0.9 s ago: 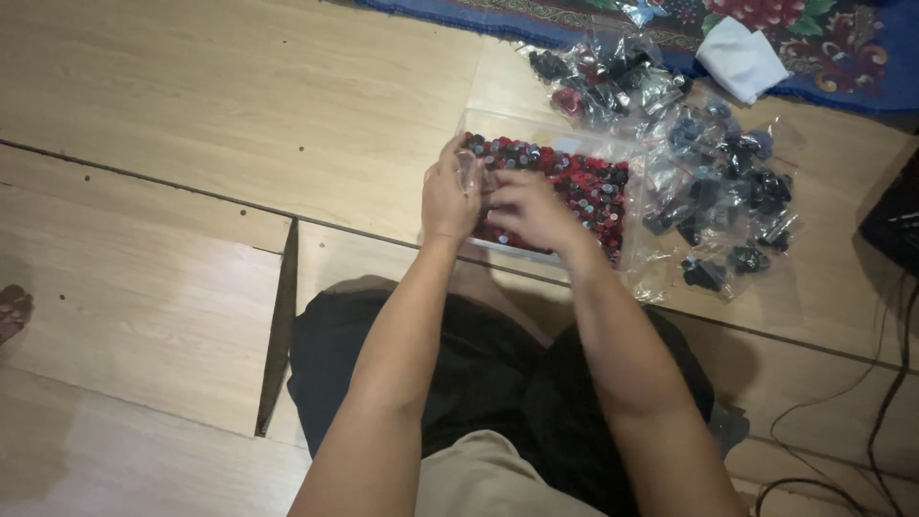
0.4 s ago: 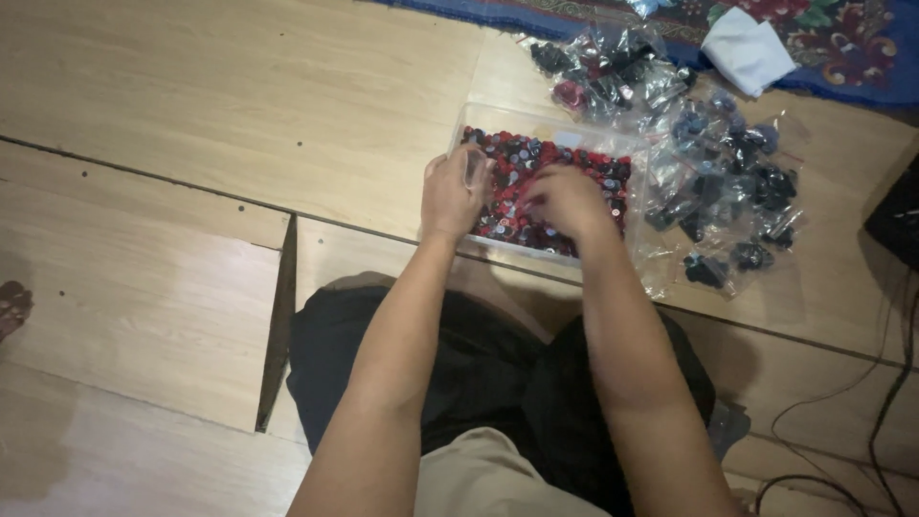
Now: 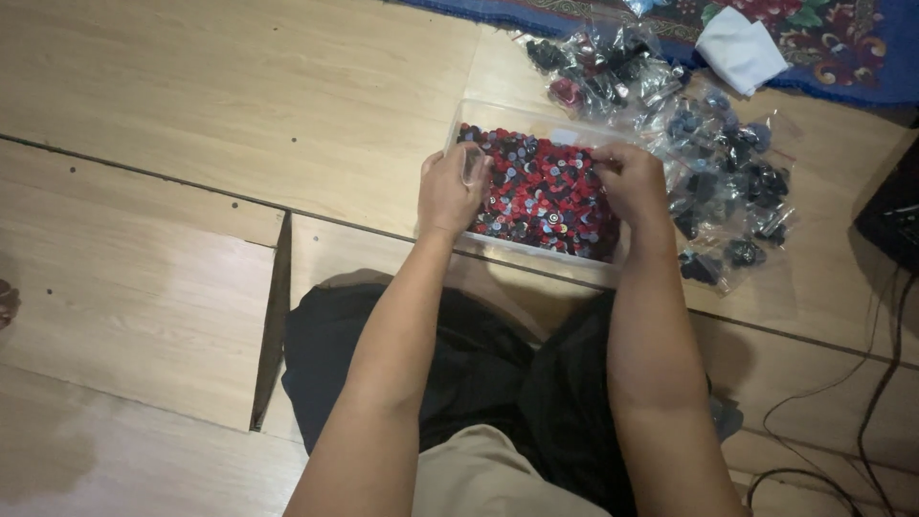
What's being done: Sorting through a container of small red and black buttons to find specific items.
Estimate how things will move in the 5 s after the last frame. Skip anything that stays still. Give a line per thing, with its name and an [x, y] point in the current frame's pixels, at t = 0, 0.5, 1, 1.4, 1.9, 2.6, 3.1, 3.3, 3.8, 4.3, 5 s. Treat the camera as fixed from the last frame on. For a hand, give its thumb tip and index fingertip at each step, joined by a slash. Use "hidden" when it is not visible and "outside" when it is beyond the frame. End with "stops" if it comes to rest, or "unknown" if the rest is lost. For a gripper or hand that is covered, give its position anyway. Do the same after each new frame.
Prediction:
small clear plastic bag: [472, 167] [474, 171] [501, 162] [545, 159] [540, 156] [533, 157] [530, 161] [527, 160] [504, 176] stops
left hand: [492, 161]/[478, 155] [478, 156]/[481, 164] [495, 164]/[474, 140] [485, 168]/[484, 155] [509, 193]/[492, 143] [515, 197]/[503, 164] [515, 189]/[503, 160] [526, 205]/[493, 138] [501, 192]/[497, 161] [507, 200]/[504, 172] [506, 193]/[501, 165]
right hand: [601, 169]/[591, 156] [574, 184]/[568, 172] [527, 177]/[532, 160] [563, 156]/[550, 151] [577, 155]/[569, 137] [567, 147]/[569, 131] [557, 153]/[559, 143] [557, 154]/[561, 143] [517, 168]/[523, 150] [509, 186]/[505, 175] [550, 213]/[544, 206]

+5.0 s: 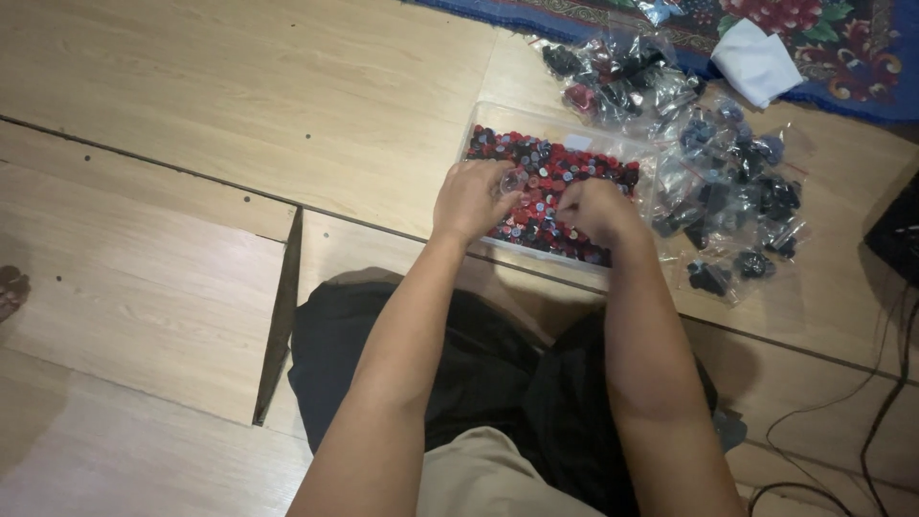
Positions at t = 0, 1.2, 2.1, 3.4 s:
small clear plastic bag: [511, 181] [517, 182] [486, 159] [497, 171]
left hand: [518, 196]/[514, 167] [521, 200]/[518, 167] [497, 164]/[487, 142] [507, 180]/[499, 156]
right hand: [561, 217]/[554, 210] [540, 183]/[534, 175] [488, 235]/[485, 223] [564, 183]/[564, 179]

